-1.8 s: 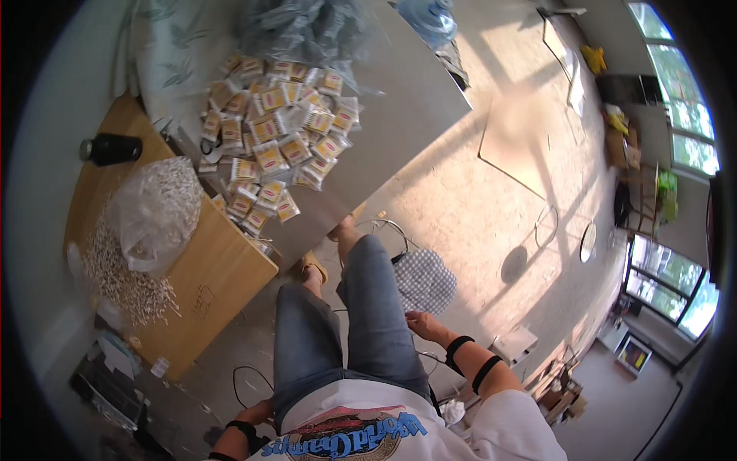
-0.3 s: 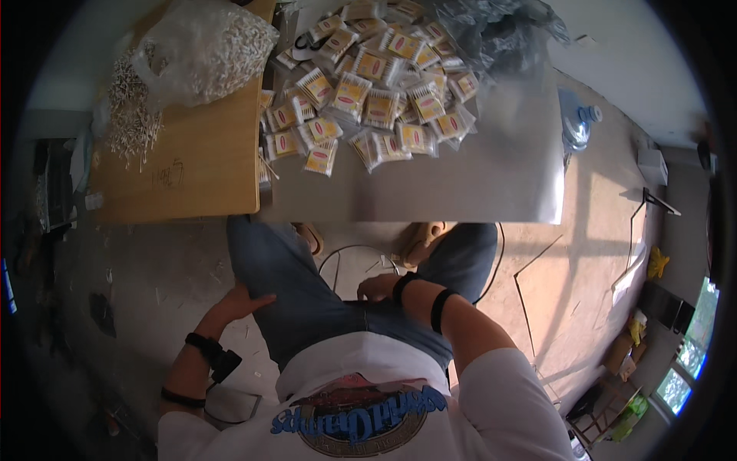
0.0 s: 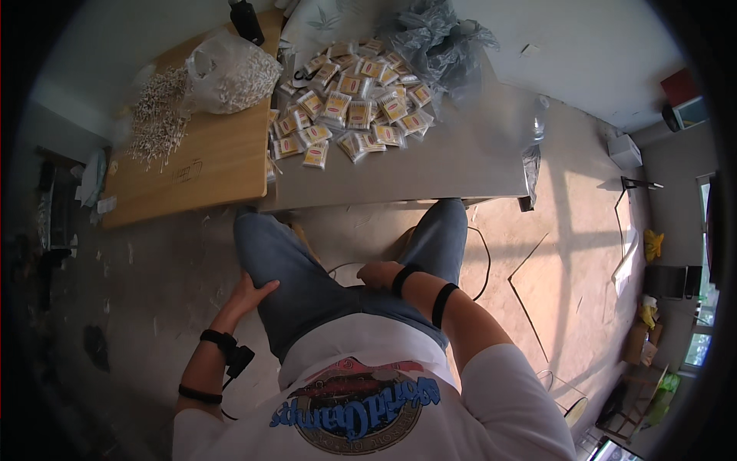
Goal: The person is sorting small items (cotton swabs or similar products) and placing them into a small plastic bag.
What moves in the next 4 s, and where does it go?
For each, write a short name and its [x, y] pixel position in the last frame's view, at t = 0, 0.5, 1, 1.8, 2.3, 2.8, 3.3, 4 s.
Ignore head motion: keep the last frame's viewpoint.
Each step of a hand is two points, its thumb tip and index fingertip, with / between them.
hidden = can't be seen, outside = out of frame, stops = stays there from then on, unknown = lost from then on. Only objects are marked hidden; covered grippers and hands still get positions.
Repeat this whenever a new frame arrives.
left hand: [278, 284]/[251, 264] [266, 277]/[245, 267] [275, 246]/[264, 230] [326, 199]/[324, 174] [327, 205]/[323, 179] [322, 128]/[316, 125] [134, 96]/[124, 121] unknown
right hand: [366, 287]/[363, 282] [375, 278]/[373, 262] [387, 251]/[385, 239] [396, 65]/[388, 46] [357, 40]/[351, 37] [397, 39]/[397, 38] outside unknown

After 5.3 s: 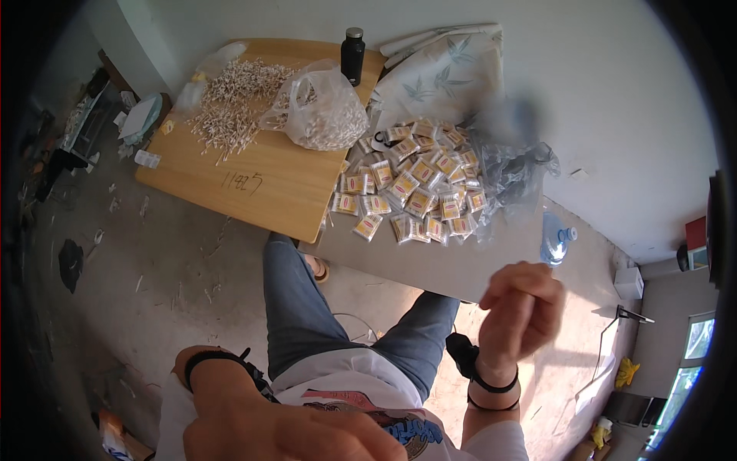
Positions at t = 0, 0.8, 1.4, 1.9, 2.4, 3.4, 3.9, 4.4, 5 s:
crumpled white paper scrap: hidden hidden hidden hidden hidden [418, 123] [399, 230] [409, 271] [432, 266]
small bunch of cotton swabs: hidden hidden hidden hidden hidden [414, 110] [395, 208] [392, 244] [370, 237]
right hand: [515, 284]/[517, 279] [391, 121]/[386, 116] [387, 123]/[380, 118] [398, 112]/[400, 109] [404, 126]/[402, 120] [408, 122]/[406, 129] [379, 232]/[386, 224] [385, 278]/[376, 259] [413, 260]/[400, 237]

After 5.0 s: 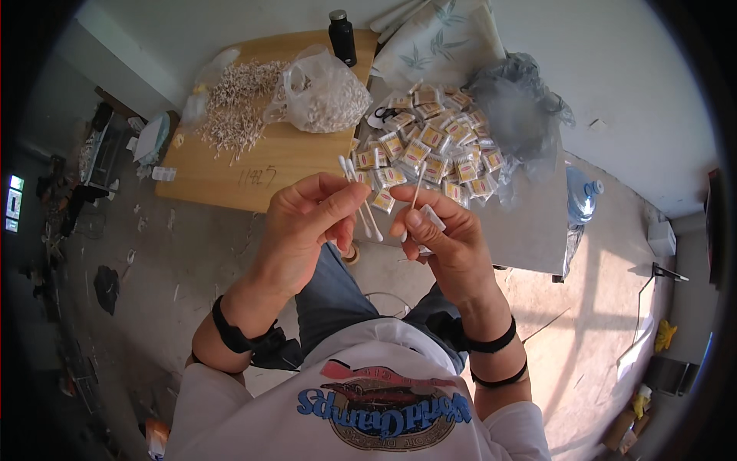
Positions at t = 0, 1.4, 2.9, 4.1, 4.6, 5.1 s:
crumpled white paper scrap: [432, 221] hidden [396, 233] hidden hidden hidden
small bunch of cotton swabs: [360, 198] [240, 117] hidden hidden hidden hidden
left hand: [354, 189]/[364, 193] [234, 114]/[239, 117] [384, 250]/[387, 226] [391, 254]/[399, 242] [388, 237]/[404, 234] [358, 243]/[362, 232]
right hand: [410, 216]/[396, 196] [446, 259]/[444, 263] [396, 249]/[406, 212] [403, 255]/[398, 243] [392, 251]/[387, 221] [369, 258]/[375, 218]

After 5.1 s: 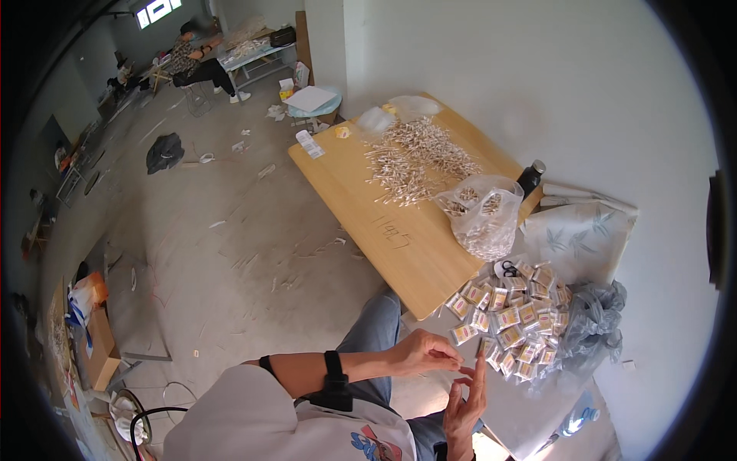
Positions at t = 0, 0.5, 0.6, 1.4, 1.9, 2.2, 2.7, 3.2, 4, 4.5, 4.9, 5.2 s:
crumpled gray plastic bag: [593, 323] [593, 323] [593, 323] [593, 323] [593, 323] [593, 323] [593, 323] [593, 323] [607, 309] [603, 320] [602, 323] [605, 328]
left hand: [454, 365]/[460, 359] [109, 296]/[83, 283] [215, 99]/[206, 70] [290, 412]/[288, 410] [269, 394]/[268, 400] [272, 389]/[271, 393] [275, 395]/[275, 396] [322, 325]/[326, 323] [364, 332]/[374, 308] stops
right hand: [454, 382]/[479, 358] [438, 396]/[442, 382] [439, 402]/[443, 391] outside unknown

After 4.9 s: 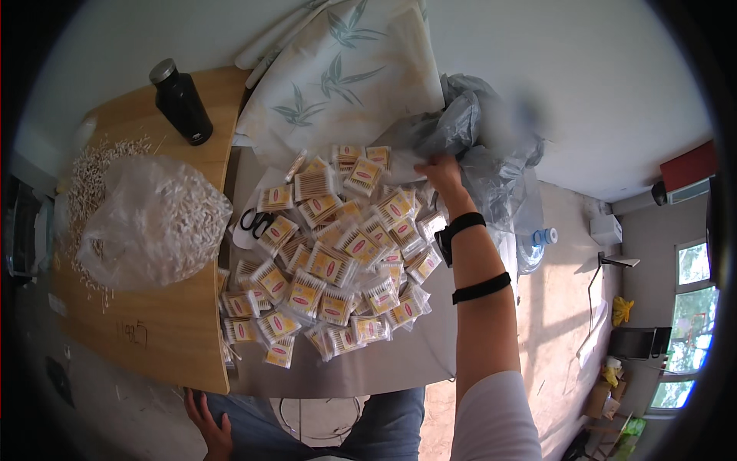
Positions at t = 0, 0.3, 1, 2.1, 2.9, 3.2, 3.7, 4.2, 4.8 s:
crumpled gray plastic bag: [474, 144] [489, 155] stops
stack of clear plastic bags: hidden [416, 156] [389, 188] [382, 186] [393, 189] stops
small clear plastic bag: hidden hidden hidden hidden hidden [388, 175] [410, 278] outside outside
left hand: [222, 418]/[201, 396] [224, 416]/[203, 394] [219, 412]/[202, 391] [224, 414]/[203, 394] [229, 411]/[208, 394] [223, 413]/[204, 395] [228, 410]/[206, 394] [222, 459]/[223, 444] outside/[251, 457]
right hand: [415, 168]/[428, 165] [457, 143]/[456, 147] [541, 221]/[565, 240] [406, 197]/[417, 191] [438, 204]/[440, 221] [430, 194]/[434, 200] [419, 325]/[420, 314] outside outside

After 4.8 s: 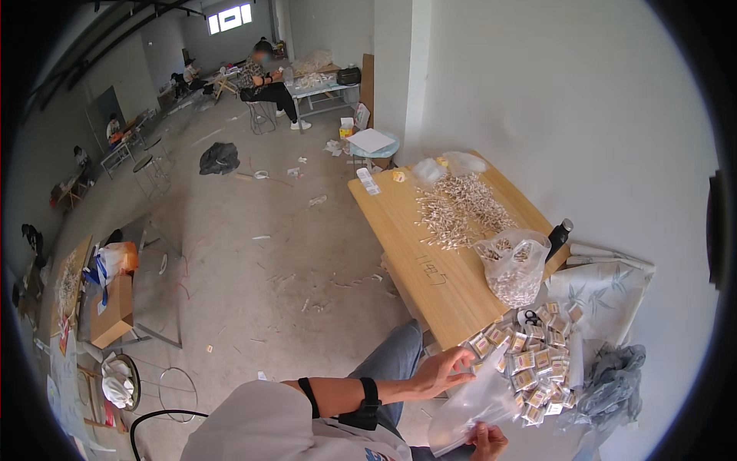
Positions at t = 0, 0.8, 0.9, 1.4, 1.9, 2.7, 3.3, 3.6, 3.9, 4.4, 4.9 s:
small clear plastic bag: [474, 406] [467, 431] [466, 425] [480, 414] [492, 408] [398, 380] stops
left hand: [475, 381]/[468, 373] [473, 425]/[473, 427] [464, 414]/[462, 417] [465, 390]/[468, 388] [492, 388]/[510, 368] [390, 377]/[395, 366] [385, 374]/[386, 367] [389, 375]/[392, 368] stops
right hand: [482, 425]/[475, 433] [465, 437]/[469, 448] [475, 435]/[477, 443] [450, 436]/[470, 427] [467, 434]/[486, 425] [462, 379]/[468, 373] [456, 365]/[456, 369] [460, 361]/[466, 367] [454, 377]/[460, 384] [460, 383]/[461, 387] [455, 385]/[457, 387]

